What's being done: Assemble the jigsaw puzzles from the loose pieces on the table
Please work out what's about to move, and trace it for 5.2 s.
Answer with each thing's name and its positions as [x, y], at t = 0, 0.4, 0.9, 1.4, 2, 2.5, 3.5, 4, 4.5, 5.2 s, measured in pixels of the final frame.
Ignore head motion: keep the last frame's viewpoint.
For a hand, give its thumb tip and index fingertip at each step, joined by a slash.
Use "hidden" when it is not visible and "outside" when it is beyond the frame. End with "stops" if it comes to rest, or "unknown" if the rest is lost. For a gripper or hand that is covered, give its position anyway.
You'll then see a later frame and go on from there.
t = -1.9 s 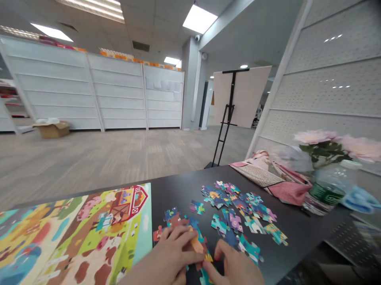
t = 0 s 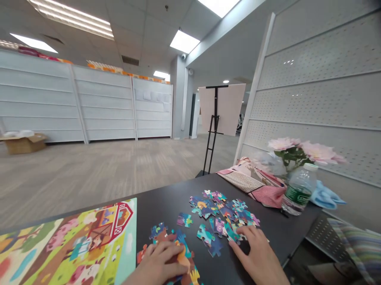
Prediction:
purple and orange puzzle piece: hidden [233, 215] [201, 211] [157, 240] [158, 231] [165, 230] hidden hidden hidden hidden
left hand: [173, 281]/[187, 272] [171, 280]/[187, 271] [187, 282]/[198, 268] [189, 277]/[195, 269] [165, 264]/[176, 261] [171, 271]/[172, 246] [153, 266]/[162, 239] [151, 263]/[158, 235] [148, 262]/[159, 235] [150, 265]/[159, 240]
right hand: [233, 238]/[236, 236] [231, 218]/[228, 214] [202, 218]/[196, 213] [168, 237]/[158, 244] [173, 231]/[161, 237] [174, 225]/[164, 227] [224, 209]/[224, 206] [187, 204]/[190, 209] [180, 212]/[184, 213] [196, 208]/[196, 208]

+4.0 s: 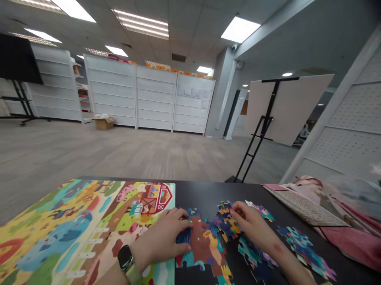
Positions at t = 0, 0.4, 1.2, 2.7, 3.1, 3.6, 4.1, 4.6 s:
left hand: [189, 252]/[197, 228] [187, 250]/[197, 228] [189, 254]/[197, 234] [205, 275]/[211, 238] [210, 269]/[213, 239] [214, 264]/[217, 240] [212, 265]/[218, 241] [210, 266]/[218, 243]
right hand: [228, 210]/[231, 217] [221, 215]/[223, 218] [238, 218]/[236, 217] [212, 225]/[217, 232] [246, 211]/[245, 216] [252, 216]/[248, 212] [240, 221]/[235, 212] [231, 211]/[228, 206]

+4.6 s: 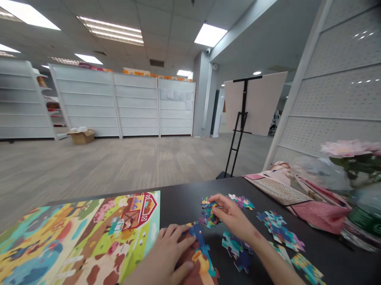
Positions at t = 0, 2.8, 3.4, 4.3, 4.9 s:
blue puzzle piece with yellow circle: hidden [212, 198] [189, 217] [190, 220] [190, 217]
right hand: [210, 208]/[208, 203] [222, 207]/[209, 194] [197, 217]/[191, 212] [204, 218]/[190, 214] [219, 201]/[214, 193]

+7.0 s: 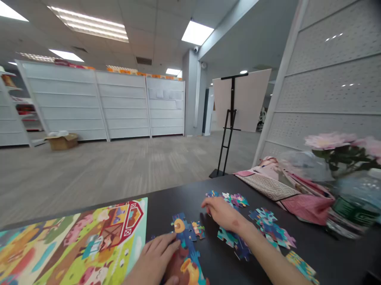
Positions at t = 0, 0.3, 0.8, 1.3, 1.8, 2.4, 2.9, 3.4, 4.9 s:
left hand: [173, 277]/[181, 244] [188, 259]/[194, 233] [192, 258]/[197, 235] [192, 262]/[202, 238] [191, 262]/[201, 240] [187, 262]/[197, 242] [187, 261]/[196, 242] [188, 261]/[198, 242] [192, 261]/[200, 242]
right hand: [212, 206]/[202, 208] [230, 184]/[221, 182] [233, 187]/[226, 185] [220, 190]/[221, 188] [218, 201]/[220, 198] [222, 179]/[221, 179] [225, 188]/[226, 185] [230, 191]/[231, 188] [267, 201]/[258, 192]

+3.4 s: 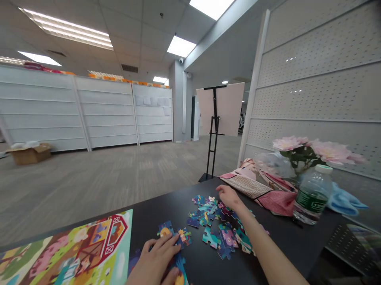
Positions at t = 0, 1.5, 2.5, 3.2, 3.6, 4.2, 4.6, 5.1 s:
yellow and green puzzle piece: [269, 256] [269, 256] [281, 271] outside outside outside outside [240, 267]
left hand: [173, 270]/[183, 249] [176, 268]/[184, 248] [176, 269]/[184, 250] [176, 271]/[183, 251] [176, 273]/[183, 250] [176, 271]/[182, 250] outside/[188, 260] outside/[188, 261]
right hand: [214, 194]/[215, 191] [243, 199]/[236, 193] [282, 277]/[278, 262] outside outside outside outside [240, 261]/[239, 255]

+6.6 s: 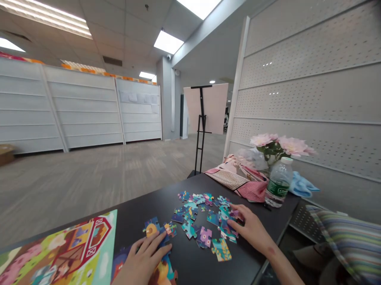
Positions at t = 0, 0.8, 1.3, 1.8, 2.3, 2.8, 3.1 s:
left hand: [154, 274]/[171, 248] [154, 274]/[172, 247] [151, 264]/[172, 247] [155, 263]/[172, 246] [156, 267]/[173, 248] [155, 266]/[171, 247] [158, 278]/[172, 248]
right hand: [229, 219]/[227, 209] [232, 216]/[228, 212] [205, 211]/[202, 198] [211, 203]/[206, 195] [217, 206]/[206, 206] [193, 220]/[181, 215] [202, 206]/[194, 203]

